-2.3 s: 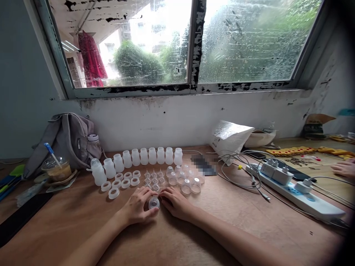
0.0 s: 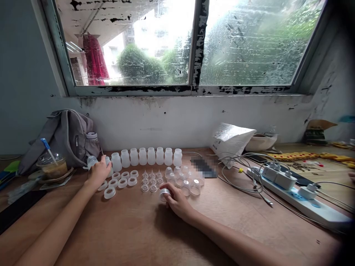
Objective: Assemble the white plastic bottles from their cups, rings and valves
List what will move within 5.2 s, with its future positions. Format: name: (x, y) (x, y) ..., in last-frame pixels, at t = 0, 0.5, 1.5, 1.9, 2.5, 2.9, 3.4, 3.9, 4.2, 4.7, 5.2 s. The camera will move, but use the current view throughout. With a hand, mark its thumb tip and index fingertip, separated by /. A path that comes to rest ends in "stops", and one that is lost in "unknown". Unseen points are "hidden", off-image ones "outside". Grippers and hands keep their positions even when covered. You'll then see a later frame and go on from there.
white plastic bottle body: (108, 165) (113, 166) (139, 198) (142, 199) (141, 201) (141, 201) (142, 205) (142, 207) (142, 209) (143, 208) (146, 217)
white screw ring: (165, 194) (163, 191) (159, 187) (158, 189) (155, 195) (154, 195) (156, 201) (156, 203) (156, 208) (157, 206) (161, 217)
clear nipple valve: (164, 192) (161, 190) (162, 186) (163, 187) (162, 193) (161, 192) (161, 199) (161, 202) hidden hidden hidden
left hand: (110, 162)/(105, 157) (113, 159)/(112, 157) (144, 197)/(139, 175) (144, 207)/(148, 188) (142, 207)/(146, 192) (141, 207)/(146, 191) (143, 213)/(149, 195) (145, 215)/(150, 197) (145, 219)/(151, 200) (145, 218)/(151, 199) (148, 229)/(157, 205)
right hand: (165, 194)/(160, 191) (161, 194)/(160, 186) (165, 189)/(162, 183) (164, 191)/(162, 184) (164, 192)/(165, 192) (163, 192)/(164, 193) (163, 191)/(167, 203) (157, 205)/(161, 207) (158, 208)/(165, 211) (156, 217)/(155, 201) (159, 228)/(164, 217)

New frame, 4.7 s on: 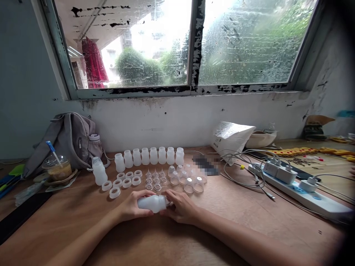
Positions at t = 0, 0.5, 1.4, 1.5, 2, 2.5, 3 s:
white plastic bottle body: (150, 204) (153, 213) (156, 202) (156, 202) (155, 199) stops
white screw ring: (163, 202) (167, 213) (169, 199) (169, 199) (168, 195) stops
clear nipple valve: hidden hidden (176, 197) (175, 197) (173, 193) stops
clear dome cap: (189, 186) (189, 186) (189, 186) (189, 186) (183, 182) (183, 184) (177, 191)
left hand: (152, 214)/(156, 196) (155, 224)/(162, 202) (157, 211)/(162, 191) (157, 210)/(162, 191) (157, 208)/(160, 189) stops
right hand: (162, 213)/(161, 198) (166, 224)/(170, 213) (189, 182)/(188, 174) (187, 184)/(187, 176) (190, 186)/(185, 178) (187, 188)/(185, 181) (181, 197)/(177, 186)

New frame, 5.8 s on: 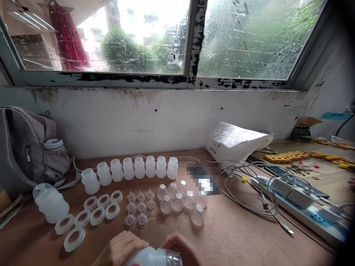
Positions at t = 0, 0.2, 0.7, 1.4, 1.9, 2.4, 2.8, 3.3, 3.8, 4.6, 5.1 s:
white plastic bottle body: (143, 259) outside outside outside (54, 215) (45, 226) (38, 234) stops
white screw ring: (161, 258) (160, 265) outside outside (65, 176) (60, 182) (56, 188) (51, 196) stops
clear nipple valve: (172, 259) (173, 261) (143, 236) (130, 247) hidden hidden hidden hidden hidden hidden hidden
clear dome cap: (174, 259) outside (142, 256) outside (62, 167) (58, 175) (54, 181) (48, 190) stops
white screw ring: (113, 211) (113, 211) (113, 211) (113, 211) (113, 211) (113, 211) (113, 211) (112, 212) (134, 228) (140, 233) (142, 234)
left hand: (138, 265)/(148, 248) (137, 265)/(150, 250) outside/(146, 235) outside/(137, 243) (77, 168)/(71, 158) unknown
right hand: outside/(166, 251) outside/(162, 248) outside/(145, 254) outside/(141, 253) outside/(143, 247) outside/(143, 248) outside/(143, 248) (140, 229)/(140, 216) (142, 238)/(138, 231) (153, 224)/(143, 217) (154, 225)/(144, 218)

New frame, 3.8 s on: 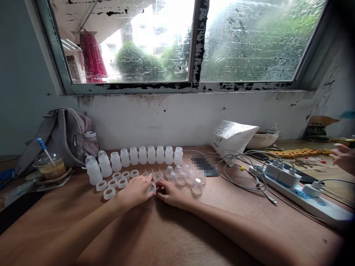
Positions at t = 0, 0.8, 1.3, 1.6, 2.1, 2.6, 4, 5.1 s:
white plastic bottle body: (116, 161) (116, 161) (116, 161) (116, 161) (116, 161) (116, 161) (148, 196) (149, 197)
white screw ring: (151, 188) (155, 193) (156, 195) (157, 186) (159, 185) (161, 187) (160, 178) (159, 182)
clear nipple valve: (157, 187) (157, 186) (157, 186) (157, 184) (158, 184) (160, 185) (163, 177) (164, 178)
left hand: (155, 192)/(153, 184) (160, 198)/(158, 188) (158, 189)/(155, 188) (157, 178)/(156, 182) (160, 187)/(160, 185) (162, 190)/(162, 188) (154, 179)/(157, 180) (162, 193)/(161, 186)
right hand: (157, 194)/(153, 189) (164, 189)/(156, 184) (165, 189)/(157, 184) (160, 186)/(159, 182) (161, 185)/(165, 184) (163, 188)/(165, 186) (164, 176)/(161, 173) (166, 181)/(163, 170)

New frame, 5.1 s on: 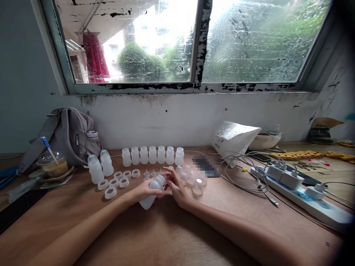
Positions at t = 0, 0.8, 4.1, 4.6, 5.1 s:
white plastic bottle body: (150, 196) (141, 196) (156, 185) (155, 188) (153, 192)
white screw ring: (160, 181) (157, 187) (164, 183) (163, 187) (161, 190)
clear nipple valve: (165, 177) (162, 185) (169, 181) (168, 185) (167, 189)
clear dome cap: hidden hidden (176, 171) (170, 182) (172, 182)
left hand: (163, 192)/(162, 186) (150, 192)/(156, 197) (160, 191)/(161, 180) unknown
right hand: (167, 180)/(164, 169) (164, 178)/(167, 187) (184, 173)/(180, 167) (178, 185)/(169, 178) (177, 178)/(172, 178)

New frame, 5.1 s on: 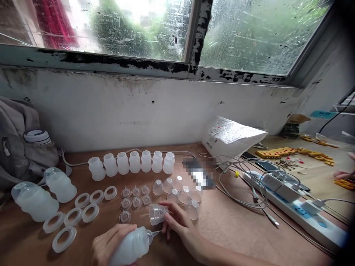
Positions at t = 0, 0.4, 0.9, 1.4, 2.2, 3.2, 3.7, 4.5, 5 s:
white plastic bottle body: (129, 248) (131, 249) (128, 241) (133, 239) (134, 240) (122, 205) (79, 172) (72, 182) (66, 190)
white screw ring: (143, 239) (145, 237) (143, 231) (148, 228) (141, 223) (115, 186) (74, 159) (67, 168) (62, 175)
clear nipple valve: (152, 235) (153, 231) (150, 224) (157, 222) hidden hidden hidden hidden hidden
clear dome cap: (158, 214) (163, 220) (167, 222) (157, 224) (145, 217) (112, 179) (72, 153) (65, 162) (60, 169)
left hand: (134, 258)/(136, 227) (139, 256)/(141, 227) (137, 248)/(138, 223) (142, 247)/(145, 221) (138, 245)/(138, 218) (118, 188)/(121, 170) (82, 155)/(75, 152) (90, 176)/(87, 176) (92, 220)/(87, 219)
right hand: (166, 212)/(159, 204) (169, 213)/(163, 209) (171, 211)/(167, 210) (163, 221)/(157, 213) (149, 227)/(140, 211) (166, 197)/(157, 186) (156, 189)/(150, 183) (148, 218)/(143, 218) (146, 202)/(149, 196)

